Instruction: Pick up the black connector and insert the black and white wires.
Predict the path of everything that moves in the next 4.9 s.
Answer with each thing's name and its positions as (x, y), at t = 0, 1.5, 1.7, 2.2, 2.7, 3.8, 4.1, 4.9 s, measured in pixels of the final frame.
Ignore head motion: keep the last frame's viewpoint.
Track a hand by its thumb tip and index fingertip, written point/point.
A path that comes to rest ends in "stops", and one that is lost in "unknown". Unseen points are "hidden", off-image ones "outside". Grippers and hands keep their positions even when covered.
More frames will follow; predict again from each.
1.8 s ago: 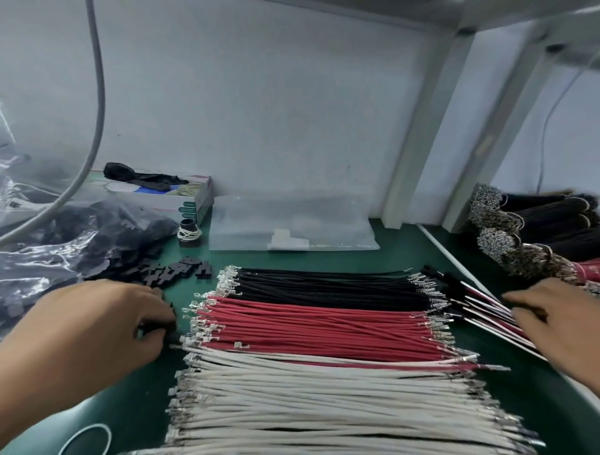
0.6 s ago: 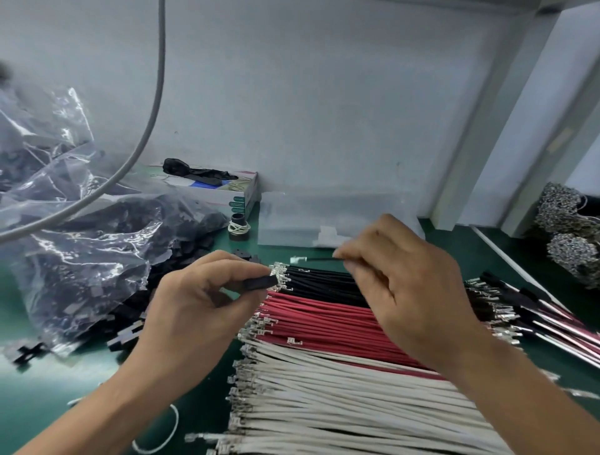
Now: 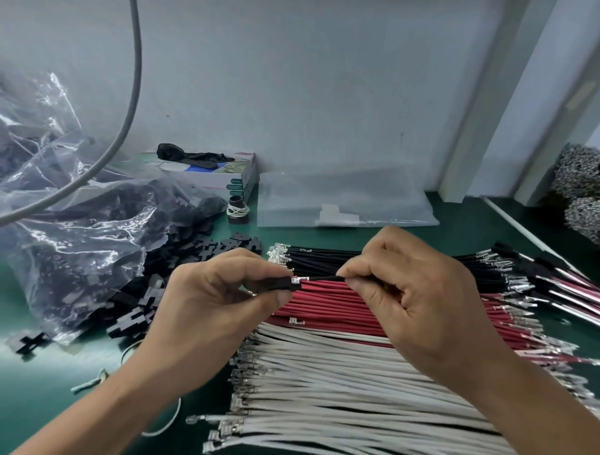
black connector housing: (279, 284) (284, 303) (284, 303) (279, 282) (278, 279) (285, 278) (279, 285) (274, 278)
black wire with terminals: (330, 279) (362, 306) (355, 308) (316, 280) hidden hidden hidden (369, 292)
red wire with terminals: hidden hidden hidden hidden (318, 302) (314, 283) (313, 288) (398, 295)
left hand: (287, 301)/(292, 276) (298, 314)/(303, 295) (296, 315)/(302, 293) (287, 297)/(290, 267) (281, 291)/(287, 267) (299, 306)/(296, 263) (285, 301)/(292, 278) (282, 291)/(287, 270)
right hand: (349, 274)/(340, 277) (318, 294)/(318, 299) (315, 293)/(315, 299) (328, 287)/(329, 287) (323, 301)/(323, 306) (322, 279)/(318, 280) (327, 281)/(330, 292) (290, 365)/(301, 356)

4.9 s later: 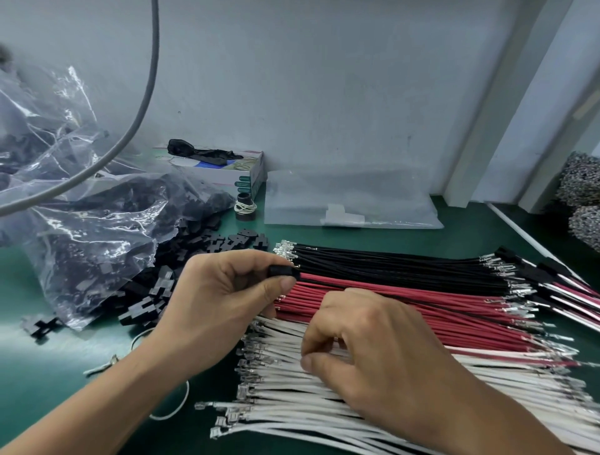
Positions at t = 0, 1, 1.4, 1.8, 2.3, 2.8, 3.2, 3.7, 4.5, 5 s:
black connector housing: (283, 272) (280, 269) (282, 269) (276, 275) (282, 282) (286, 288) (289, 274) (402, 272) (540, 269) hidden
black connector housing: hidden hidden hidden hidden hidden hidden hidden hidden (223, 269) (232, 233)
red wire with terminals: (403, 293) (324, 278) hidden hidden hidden hidden hidden hidden hidden hidden
white wire with terminals: hidden (383, 289) (324, 275) (314, 289) (320, 285) (316, 292) (318, 275) hidden hidden hidden
left hand: (290, 285)/(296, 265) (282, 286)/(290, 263) (285, 287)/(292, 268) (283, 294)/(293, 276) (293, 302)/(302, 283) (297, 309)/(305, 291) (292, 294)/(300, 274) (214, 221)/(218, 208) (234, 285)/(237, 262) (216, 232)/(230, 214)
right hand: (297, 356)/(307, 349) (343, 275)/(342, 287) (345, 271)/(344, 277) (328, 285)/(326, 291) (335, 283)/(330, 288) (329, 285)/(327, 292) (334, 269)/(335, 271) unknown

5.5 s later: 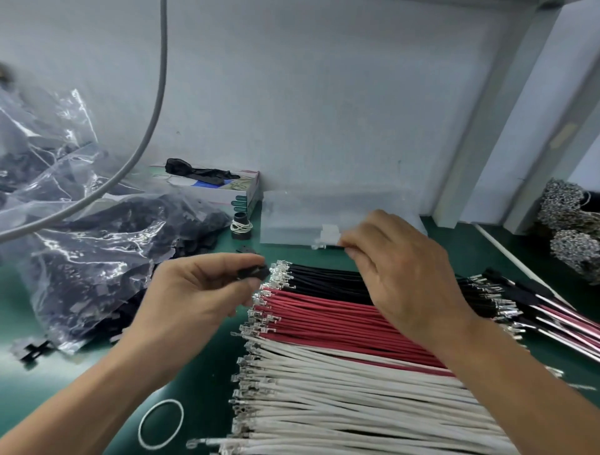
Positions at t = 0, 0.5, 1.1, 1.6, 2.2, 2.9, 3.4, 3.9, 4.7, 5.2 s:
black connector housing: (252, 273) (286, 303) (284, 307) (288, 307) (289, 299) (266, 281) (269, 278) (279, 288) (277, 296) (280, 298)
black wire with terminals: (336, 247) (325, 296) (323, 306) (337, 305) (310, 296) (414, 309) (399, 277) (416, 271) hidden hidden
red wire with terminals: hidden hidden hidden hidden hidden hidden (345, 399) (320, 292) (306, 298) (310, 301)
left hand: (259, 289)/(264, 259) (289, 320)/(292, 290) (285, 325)/(290, 297) (291, 322)/(297, 295) (291, 315)/(296, 290) (272, 290)/(273, 267) (260, 284)/(269, 268) (270, 289)/(282, 282) (267, 282)/(282, 289) (287, 314)/(292, 289)
right hand: (353, 245)/(350, 245) (334, 287)/(332, 288) (330, 297)/(325, 300) (321, 298)/(317, 300) (321, 289)/(328, 289) (298, 327)/(303, 327) (337, 295)/(321, 295) (333, 295)/(319, 288) (344, 290)/(330, 286) (325, 297)/(325, 301)

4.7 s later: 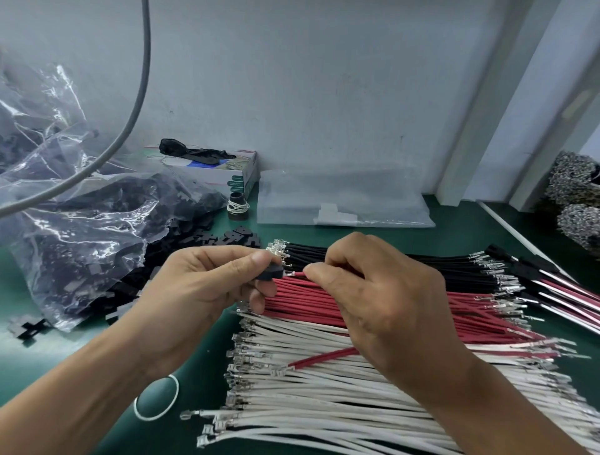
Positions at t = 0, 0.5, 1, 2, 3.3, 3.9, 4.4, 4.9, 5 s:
black connector housing: (270, 272) (273, 273) (266, 259) (261, 253) (262, 262) (267, 266) (275, 279) stops
red wire with terminals: (300, 274) (304, 277) (326, 264) (391, 259) (330, 266) (327, 270) (332, 285) (475, 278) (465, 282)
white wire with terminals: hidden hidden hidden hidden (328, 275) (330, 279) (332, 280) (325, 281) (322, 287)
left hand: (259, 257)/(276, 265) (280, 289)/(285, 265) (277, 277)/(281, 256) (271, 268)/(273, 245) (271, 279)/(275, 252) (277, 283)/(281, 255) (280, 300)/(288, 273) stops
right hand: (339, 266)/(325, 261) (318, 271)/(320, 276) (338, 274)/(345, 278) (294, 372)/(313, 353) (347, 277)/(345, 289) (347, 279)/(338, 281) (351, 269)/(345, 286) (343, 272)/(342, 284) (341, 276)/(339, 288)

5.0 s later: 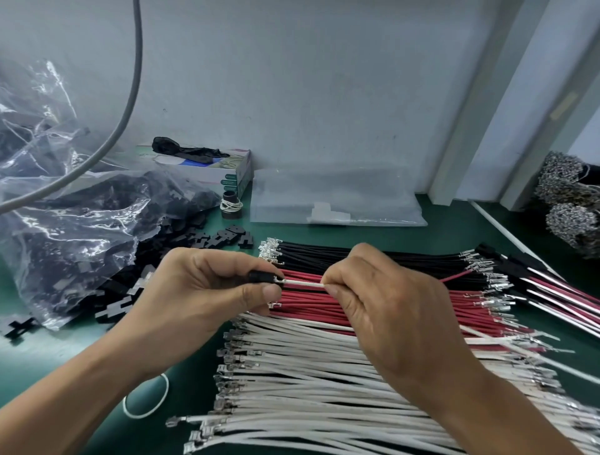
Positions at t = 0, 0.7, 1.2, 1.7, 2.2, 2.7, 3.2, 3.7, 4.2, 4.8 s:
black connector housing: (263, 278) (269, 285) (271, 292) (226, 195) (495, 234) (498, 250) hidden hidden hidden hidden
black connector housing: hidden hidden hidden hidden (190, 283) (218, 244) (230, 254) (229, 261) (227, 253) (258, 274)
red wire with terminals: (452, 278) (447, 287) (439, 294) (316, 219) outside hidden hidden hidden hidden hidden
white wire with terminals: (312, 284) (305, 290) (300, 297) (345, 228) outside (587, 284) hidden hidden hidden hidden
black wire with terminals: hidden hidden hidden hidden hidden hidden hidden hidden (349, 171) (344, 276)
left hand: (272, 297)/(280, 273) (283, 299)/(283, 277) (284, 309)/(292, 292) (194, 205)/(201, 191) (188, 298)/(195, 290) (217, 249)/(223, 243) (230, 259)/(243, 237) (237, 268)/(245, 245) (238, 264)/(246, 241) (272, 284)/(277, 265)
right hand: (331, 273)/(329, 285) (318, 281)/(317, 292) (314, 287)/(316, 299) (364, 236)/(361, 227) outside (528, 260)/(516, 253) (301, 250)/(303, 255) (319, 249)/(311, 252) (338, 171)/(326, 167) (325, 274)/(322, 272)

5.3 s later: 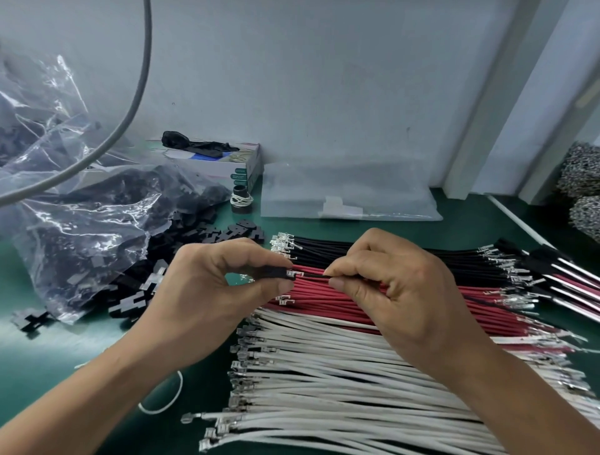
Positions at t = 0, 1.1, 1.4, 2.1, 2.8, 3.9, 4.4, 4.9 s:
black connector housing: (270, 273) (279, 283) (281, 280) (272, 257) (275, 263) (285, 274) (269, 250) (267, 249)
black wire with terminals: (356, 278) (309, 283) (306, 279) hidden hidden hidden (393, 248) (383, 246)
red wire with terminals: hidden hidden hidden (324, 289) (306, 269) (310, 277) (398, 258) (402, 259)
left hand: (289, 286)/(292, 264) (296, 294)/(298, 276) (295, 292)/(299, 272) (271, 264)/(281, 242) (265, 260)/(283, 256) (295, 289)/(301, 273) (277, 262)/(282, 252) (277, 262)/(280, 248)
right hand: (331, 276)/(326, 274) (317, 276)/(321, 283) (313, 272)/(318, 279) (329, 269)/(324, 272) (338, 270)/(322, 259) (325, 266)/(323, 274) (321, 314)/(329, 318) (305, 316)/(311, 321)

